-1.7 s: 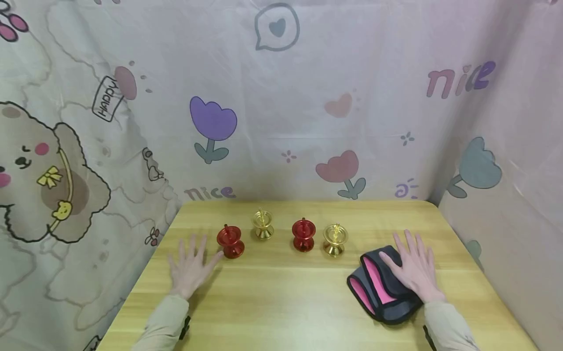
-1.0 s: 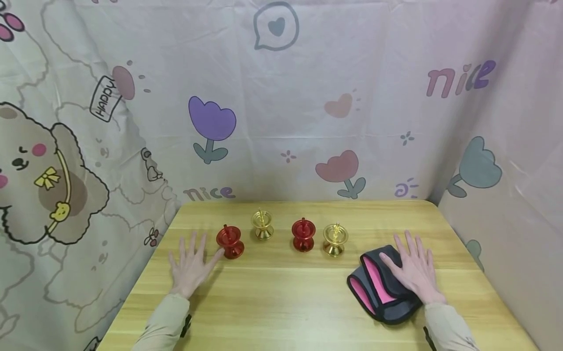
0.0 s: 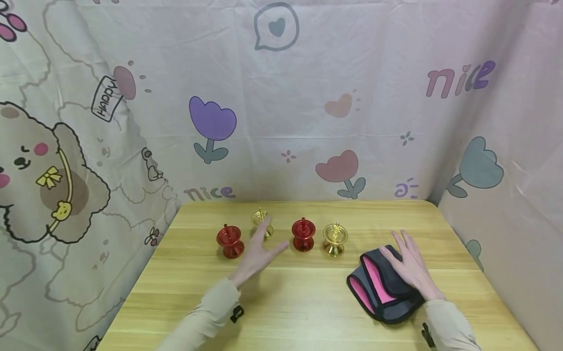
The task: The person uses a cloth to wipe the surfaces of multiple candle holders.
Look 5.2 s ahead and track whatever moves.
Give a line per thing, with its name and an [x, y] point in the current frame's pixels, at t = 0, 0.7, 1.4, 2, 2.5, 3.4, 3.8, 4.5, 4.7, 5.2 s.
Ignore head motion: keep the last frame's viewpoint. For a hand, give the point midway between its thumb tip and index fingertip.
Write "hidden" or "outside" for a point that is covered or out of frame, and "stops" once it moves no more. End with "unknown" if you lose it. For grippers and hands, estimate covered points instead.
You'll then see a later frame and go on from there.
gold candle holder: [334, 240] [334, 240] [336, 238] [332, 243] [314, 247] [317, 250] [317, 249] [309, 251] [311, 253] [312, 256]
gray and pink cloth: [384, 286] [384, 286] [384, 286] [382, 285] [377, 281] [347, 260] [341, 260] [331, 261] stops
left hand: [274, 231] [328, 237] [333, 235] [329, 238] [311, 240] [319, 242] [319, 242] [317, 242] [316, 244] [319, 249]
right hand: [385, 243] [386, 244] [389, 247] [387, 260] [377, 251] [361, 244] [354, 242] [321, 253] [321, 253] [318, 257]

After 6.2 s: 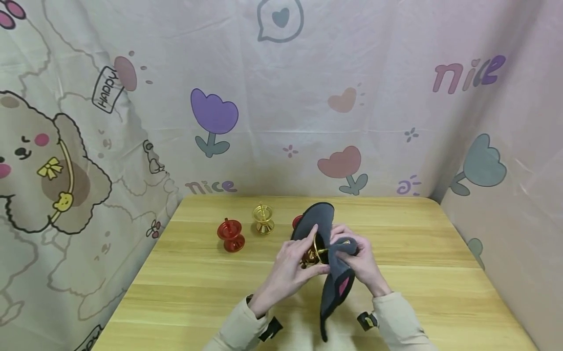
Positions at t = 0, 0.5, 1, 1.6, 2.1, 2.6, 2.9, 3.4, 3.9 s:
gold candle holder: [313, 254] [311, 255] [309, 253] [309, 253] [302, 242] [308, 250] [312, 243] stops
gray and pink cloth: [334, 258] [331, 260] [331, 261] [331, 259] [318, 256] [321, 258] [327, 252] stops
left hand: [319, 249] [317, 251] [313, 248] [311, 246] [303, 234] [303, 233] [301, 233] [304, 243] [301, 236]
right hand: [325, 252] [318, 257] [319, 251] [323, 246] [313, 254] [316, 250] [323, 241] stops

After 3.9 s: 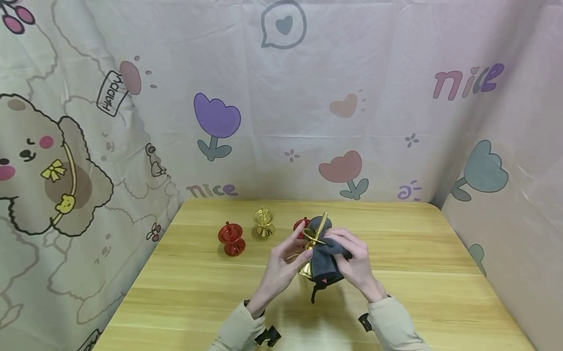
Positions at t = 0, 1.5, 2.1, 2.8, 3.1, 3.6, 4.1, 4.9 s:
left hand: [303, 239] [307, 250] [308, 251] [304, 250] [306, 250] [306, 250] [304, 249] [308, 252]

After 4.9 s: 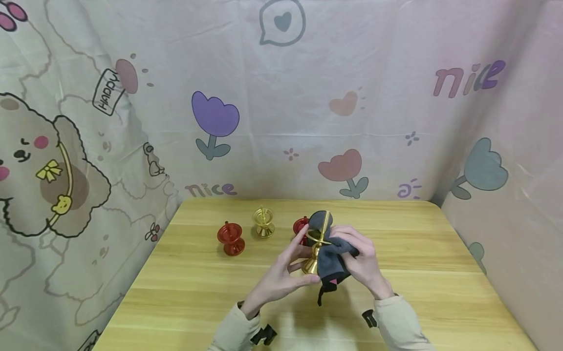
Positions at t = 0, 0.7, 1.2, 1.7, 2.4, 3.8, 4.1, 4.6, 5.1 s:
gray and pink cloth: [332, 257] [329, 261] [330, 265] [327, 263] [326, 262] [326, 266] stops

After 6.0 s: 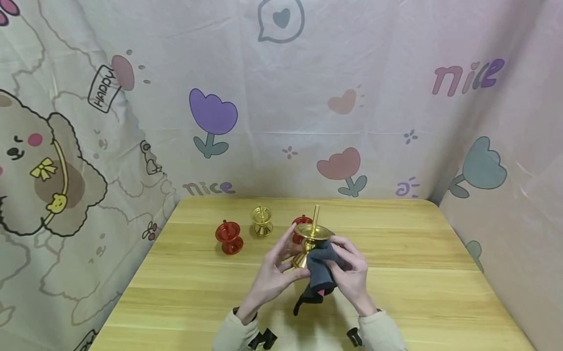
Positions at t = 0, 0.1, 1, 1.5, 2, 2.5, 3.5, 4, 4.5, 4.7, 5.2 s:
gray and pink cloth: [322, 267] [324, 268] [325, 270] [320, 264] [327, 261] [325, 261] [327, 261] [327, 256] [326, 262] stops
right hand: [318, 251] [320, 251] [320, 254] [313, 266] [321, 258] stops

